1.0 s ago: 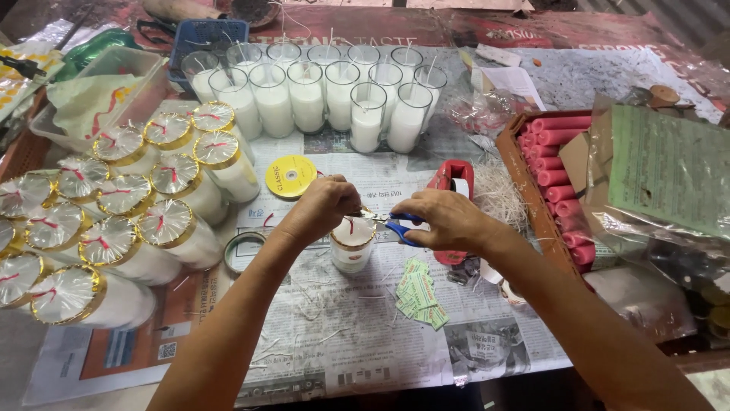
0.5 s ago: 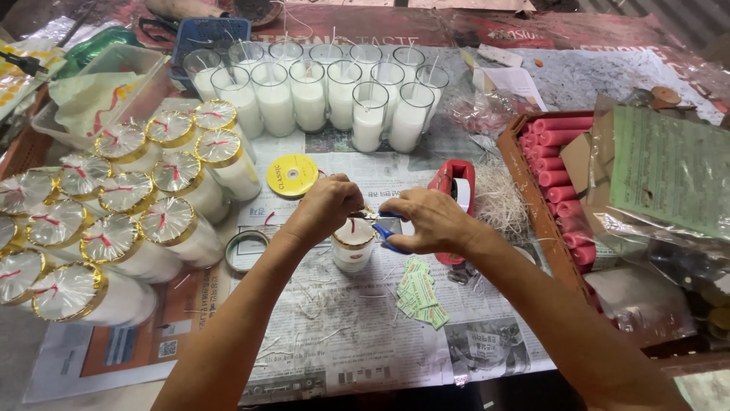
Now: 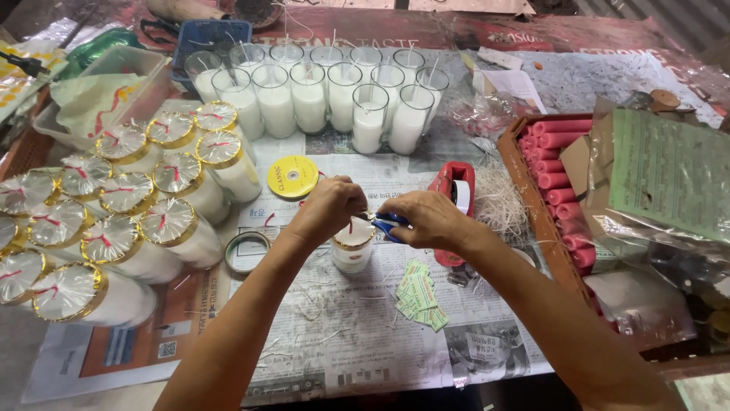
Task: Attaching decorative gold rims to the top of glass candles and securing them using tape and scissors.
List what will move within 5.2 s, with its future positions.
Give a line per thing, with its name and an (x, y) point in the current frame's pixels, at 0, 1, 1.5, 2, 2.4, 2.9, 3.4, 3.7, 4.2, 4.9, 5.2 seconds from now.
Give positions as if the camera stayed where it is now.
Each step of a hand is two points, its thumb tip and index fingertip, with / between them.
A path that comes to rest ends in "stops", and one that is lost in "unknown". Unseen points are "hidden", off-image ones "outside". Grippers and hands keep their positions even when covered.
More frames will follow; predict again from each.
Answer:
gold-rimmed glass candle: (351, 244) (350, 246) (352, 238) (357, 232) (354, 235) (354, 235) (342, 227) (251, 198) (234, 207) (229, 210) (229, 210)
blue-handled scissors: (382, 224) (373, 228) (398, 215) (403, 223) stops
left hand: (365, 205)/(361, 207) (364, 198)/(365, 196) (307, 246)/(312, 239) (380, 250)/(333, 191) (344, 263)/(327, 209) (296, 281)/(274, 251) (366, 238)/(316, 196) (280, 206)/(216, 175) (260, 208)/(198, 188) (368, 163)/(337, 136) (391, 121)/(348, 97)
right hand: (388, 229)/(379, 213) (380, 235)/(370, 215) (403, 228)/(405, 211) (386, 249)/(387, 234) (379, 254)/(382, 227) (385, 282)/(381, 266) (362, 297)/(368, 273) stops

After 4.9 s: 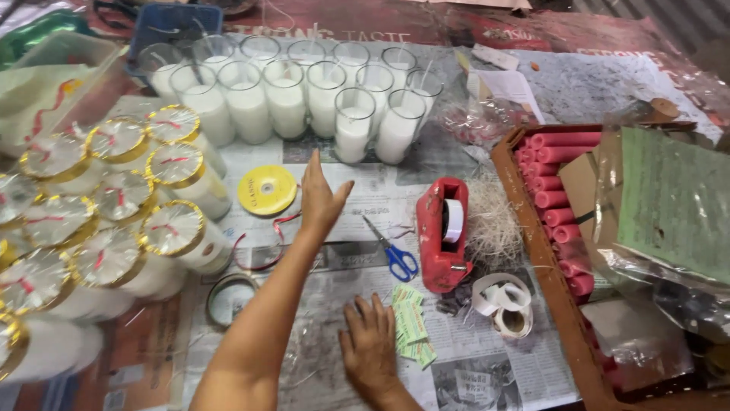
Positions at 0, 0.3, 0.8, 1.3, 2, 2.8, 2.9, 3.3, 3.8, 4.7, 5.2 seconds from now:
plain white glass candle: (354, 126) (357, 123) (348, 182) (338, 276) (341, 269) (346, 271) (350, 282) (349, 309) (343, 309) (334, 262) (333, 260)
small metal clipper: hidden hidden hidden (448, 311) (452, 310) (446, 312) (415, 296) (356, 268) (361, 268) (452, 323) hidden
left hand: (349, 182)/(314, 152) (375, 133)/(328, 105) (364, 197)/(329, 153) (355, 300)/(313, 255) (302, 322)/(301, 298) (365, 298)/(337, 250) (373, 302)/(341, 262) (373, 319)/(341, 291) (366, 323)/(337, 298) (355, 299)/(314, 248) (354, 299)/(313, 246)
right hand: (341, 333)/(345, 306) (342, 335)/(347, 308) (343, 334)/(347, 309) (371, 324)/(363, 318) (459, 311)/(458, 305) (443, 316)/(439, 308) (419, 308)/(412, 302) (372, 271)/(360, 273) (372, 273)/(363, 276) (454, 325)/(457, 317) (405, 267)/(401, 257)

